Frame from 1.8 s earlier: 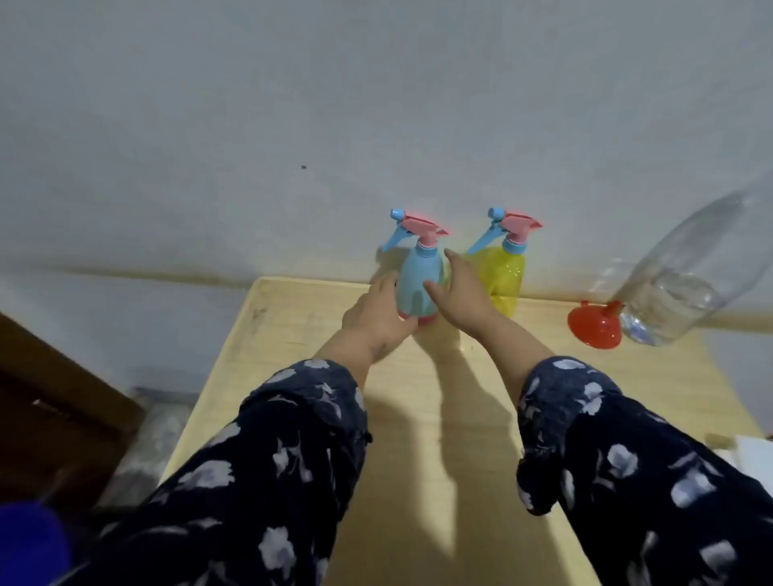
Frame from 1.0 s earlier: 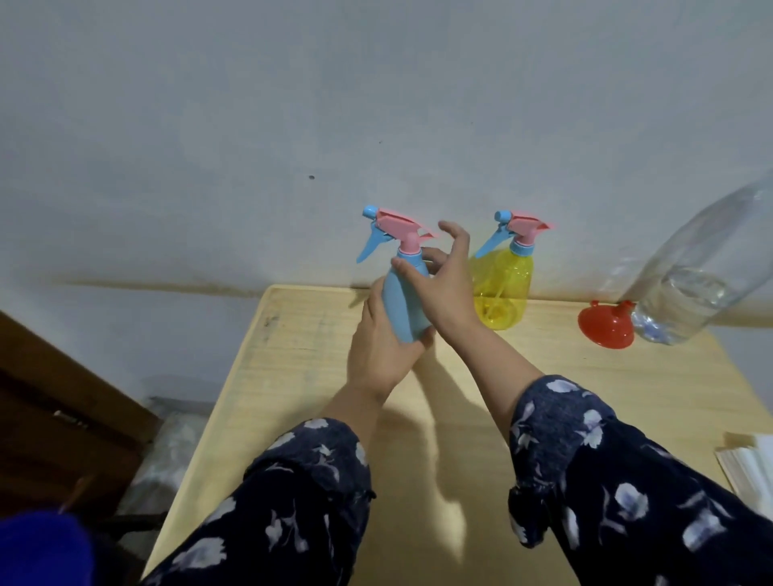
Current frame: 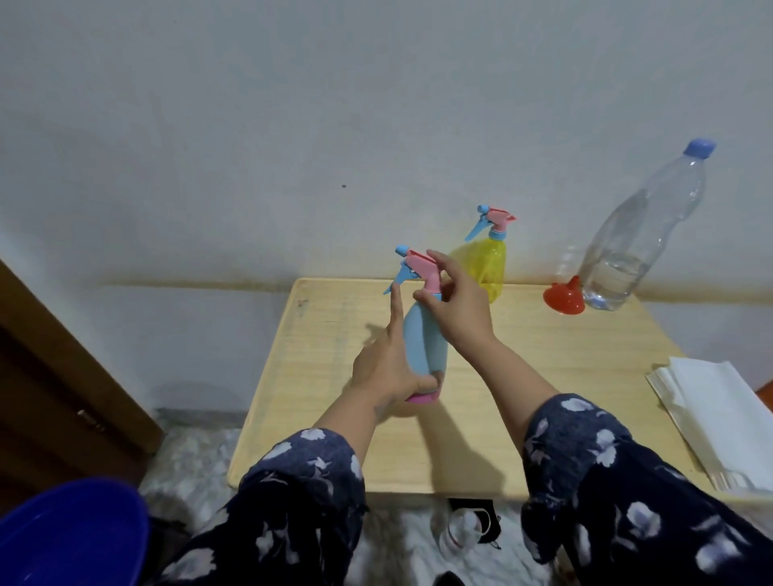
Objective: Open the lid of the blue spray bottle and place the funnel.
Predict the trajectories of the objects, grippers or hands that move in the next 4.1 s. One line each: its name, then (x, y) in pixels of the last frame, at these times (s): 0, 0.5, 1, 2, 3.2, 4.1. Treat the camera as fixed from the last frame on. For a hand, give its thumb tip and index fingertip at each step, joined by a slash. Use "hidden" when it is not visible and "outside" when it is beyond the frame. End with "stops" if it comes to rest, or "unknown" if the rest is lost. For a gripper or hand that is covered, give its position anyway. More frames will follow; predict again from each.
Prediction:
blue spray bottle: (424, 344) (422, 349) (434, 346) (404, 348) (487, 296) (499, 288)
pink and blue spray nozzle with tube: (420, 266) (421, 273) (433, 270) (489, 346) (486, 378) (486, 378)
left hand: (439, 379)/(392, 285) (439, 380)/(389, 291) (451, 379)/(401, 289) (416, 386)/(399, 305) (508, 327)/(481, 255) (522, 312)/(487, 251)
right hand: (417, 292)/(425, 250) (425, 302)/(426, 247) (427, 297)/(441, 251) (497, 366)/(499, 330) (560, 324)/(555, 312) (543, 301)/(563, 270)

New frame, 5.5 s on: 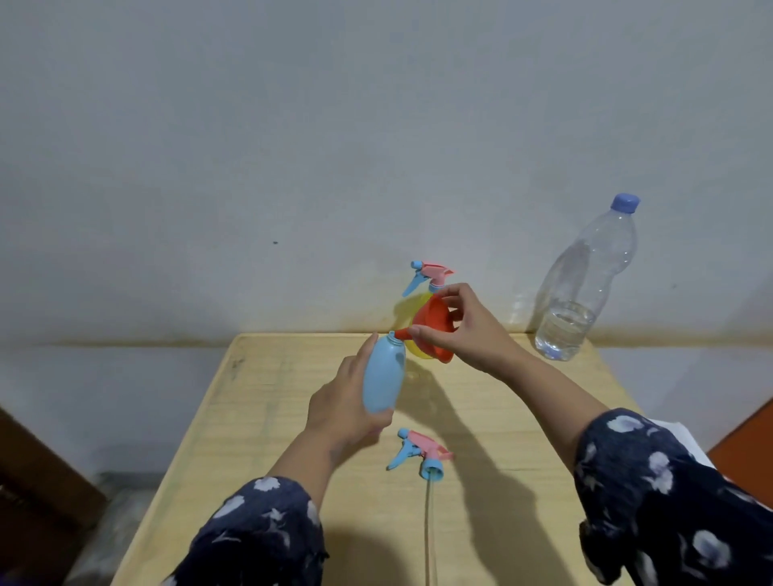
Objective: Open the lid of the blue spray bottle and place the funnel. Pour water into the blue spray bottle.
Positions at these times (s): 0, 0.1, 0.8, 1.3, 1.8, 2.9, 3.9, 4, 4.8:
blue spray bottle: (383, 377) (377, 379) (375, 420) (367, 426) stops
red funnel: (432, 329) (426, 327) (367, 363) (358, 368) (367, 372) stops
clear plastic water bottle: (587, 282) (587, 282) (587, 282) (587, 282) (587, 282) (580, 272) (581, 396) (585, 401) (589, 423)
blue bottle cap: (624, 203) (624, 203) (624, 203) (624, 203) (624, 203) (608, 204) (629, 309) (634, 313) (628, 321)
left hand: (391, 412)/(371, 333) (387, 412)/(366, 333) (402, 445)/(357, 388) (359, 484)/(344, 400) (398, 311)/(413, 294) (590, 320)/(558, 284) (582, 477)/(538, 413) (585, 480)/(540, 413) (649, 409)/(583, 325)
right hand: (409, 329)/(435, 293) (404, 325)/(425, 290) (332, 379)/(360, 334) (321, 378)/(349, 338) (468, 322)/(466, 308) (581, 272)/(632, 227) (577, 423)/(670, 357) (579, 427)/(673, 364) (622, 310)/(633, 297)

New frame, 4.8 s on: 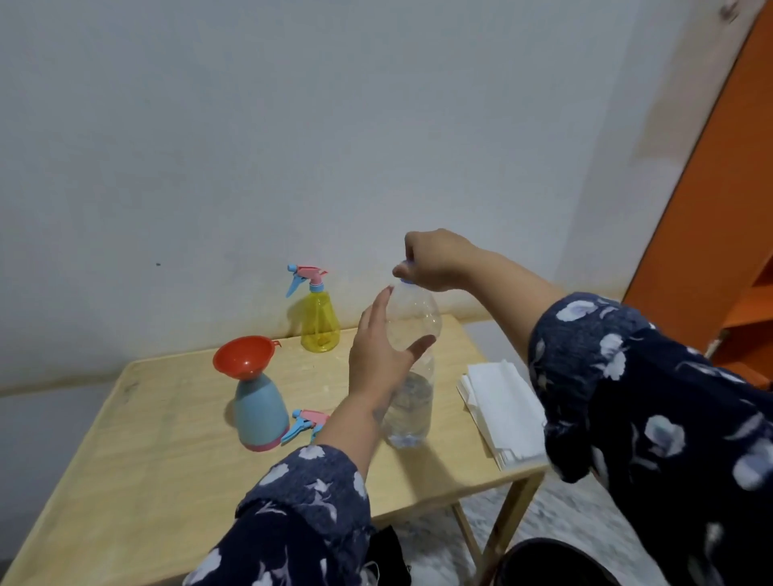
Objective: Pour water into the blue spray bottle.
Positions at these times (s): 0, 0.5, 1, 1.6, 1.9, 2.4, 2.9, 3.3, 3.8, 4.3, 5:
blue spray bottle: (260, 412) (260, 412) (260, 412) (260, 412) (260, 412) (260, 412) (260, 412) (262, 410) (272, 407) stops
clear plastic water bottle: (412, 356) (412, 360) (411, 356) (412, 352) (412, 350) (413, 353) (405, 349) (372, 350) (378, 392) (375, 387) (377, 371)
blue bottle cap: (407, 273) (413, 271) (431, 241) (448, 429) (449, 439) stops
left hand: (432, 331)/(389, 283) (435, 335)/(391, 285) (434, 338)/(391, 286) (432, 339)/(389, 288) (431, 340)/(387, 288) (437, 339)/(391, 284) (294, 388)/(289, 367) (261, 410)/(225, 395) (275, 407)/(247, 382) stops
right hand: (399, 265)/(413, 258) (406, 271)/(421, 273) (422, 257)/(422, 237) (446, 438)/(450, 426) (448, 438)/(449, 437) (405, 390)/(433, 316) (378, 352)/(421, 298) (343, 355)/(343, 290) (332, 392)/(318, 329) (335, 390)/(319, 329) (343, 383)/(322, 320)

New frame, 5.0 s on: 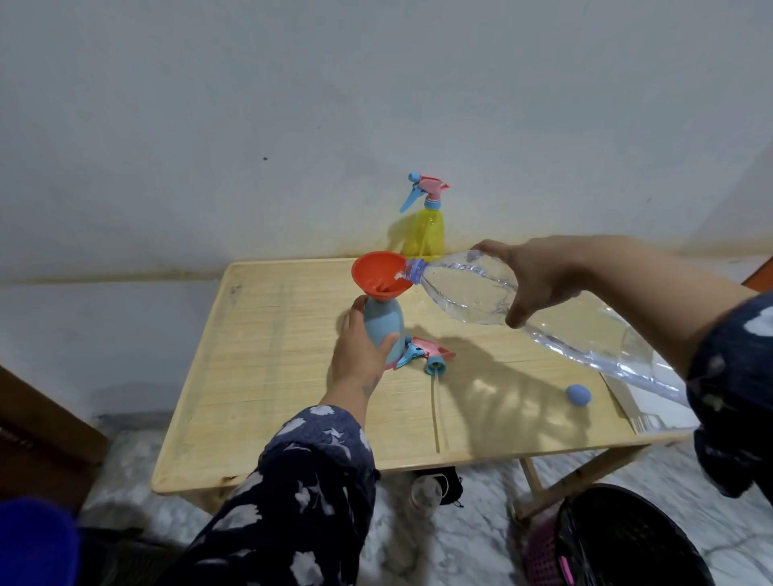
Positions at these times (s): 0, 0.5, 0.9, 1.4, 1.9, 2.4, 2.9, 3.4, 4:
blue spray bottle: (384, 326) (386, 328) (386, 328) (386, 327) (386, 328) (388, 329) (398, 324) (400, 324) (389, 329)
clear plastic water bottle: (550, 314) (559, 305) (559, 303) (561, 303) (559, 305) (529, 318) (557, 254) (561, 249) (565, 241)
right hand: (507, 323)/(474, 244) (520, 313)/(482, 241) (518, 312)/(481, 237) (518, 310)/(480, 234) (514, 316)/(479, 235) (488, 313)/(499, 229) (525, 249)/(596, 204) (520, 250)/(608, 202) (420, 332)/(470, 270)

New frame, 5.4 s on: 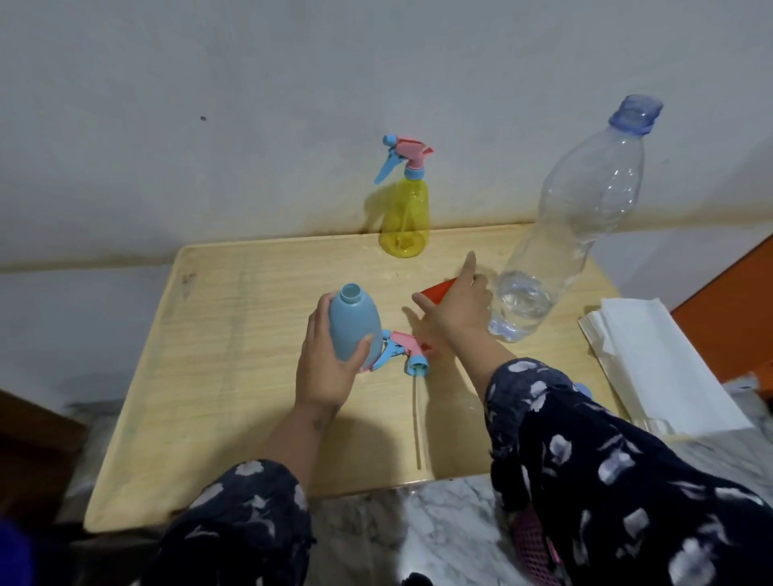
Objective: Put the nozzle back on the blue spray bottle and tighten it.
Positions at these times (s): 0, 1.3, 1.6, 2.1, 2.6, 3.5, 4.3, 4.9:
blue spray bottle: (355, 327) (368, 355) (367, 340) (380, 311) (385, 321) (384, 323) (386, 319) (420, 347)
pink and blue spray nozzle with tube: (405, 347) (434, 98) (401, 148) (389, 214) (394, 217) (384, 234) (390, 222) (416, 230)
red funnel: (440, 292) (462, 287) stops
left hand: (369, 336)/(334, 292) (386, 361)/(352, 290) (389, 347)/(352, 274) (403, 319)/(362, 262) (405, 331)/(370, 255) (405, 328)/(363, 257) (420, 350)/(361, 273) (446, 361)/(388, 298)
right hand: (417, 295)/(475, 255) (417, 119)/(442, 88) (385, 173)/(406, 136) (385, 245)/(382, 198) (379, 245)/(388, 150) (366, 262)/(373, 199) (376, 259)/(366, 201) (390, 226)/(415, 179)

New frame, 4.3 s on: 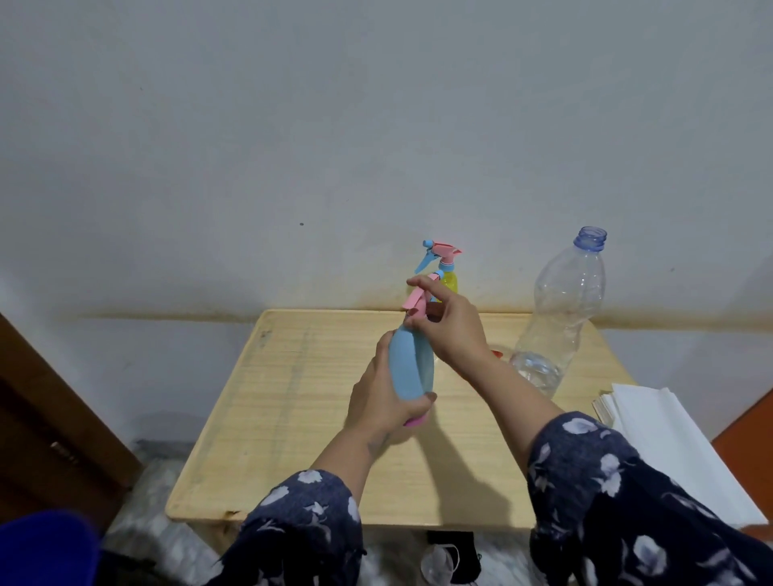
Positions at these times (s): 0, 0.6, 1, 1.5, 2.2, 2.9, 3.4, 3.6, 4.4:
blue spray bottle: (412, 369) (435, 393) (486, 506) outside outside (390, 514) (323, 374) (327, 343) (348, 300)
pink and blue spray nozzle with tube: (419, 297) (437, 305) (470, 399) (482, 486) (397, 489) (397, 397) (329, 284) (329, 271) (341, 263)
left hand: (436, 396)/(397, 332) (456, 406)/(415, 354) (365, 430)/(363, 418) (337, 472)/(343, 456) (291, 485)/(297, 467) (331, 435)/(336, 445) (342, 399)/(308, 359) (344, 377)/(313, 337) (358, 317)/(334, 293)
right hand: (408, 322)/(404, 283) (419, 301)/(440, 271) (450, 386)/(446, 388) (465, 469)/(462, 467) (374, 475)/(374, 469) (370, 387)/(375, 369) (292, 318)/(345, 284) (308, 331)/(367, 267) (341, 298)/(352, 250)

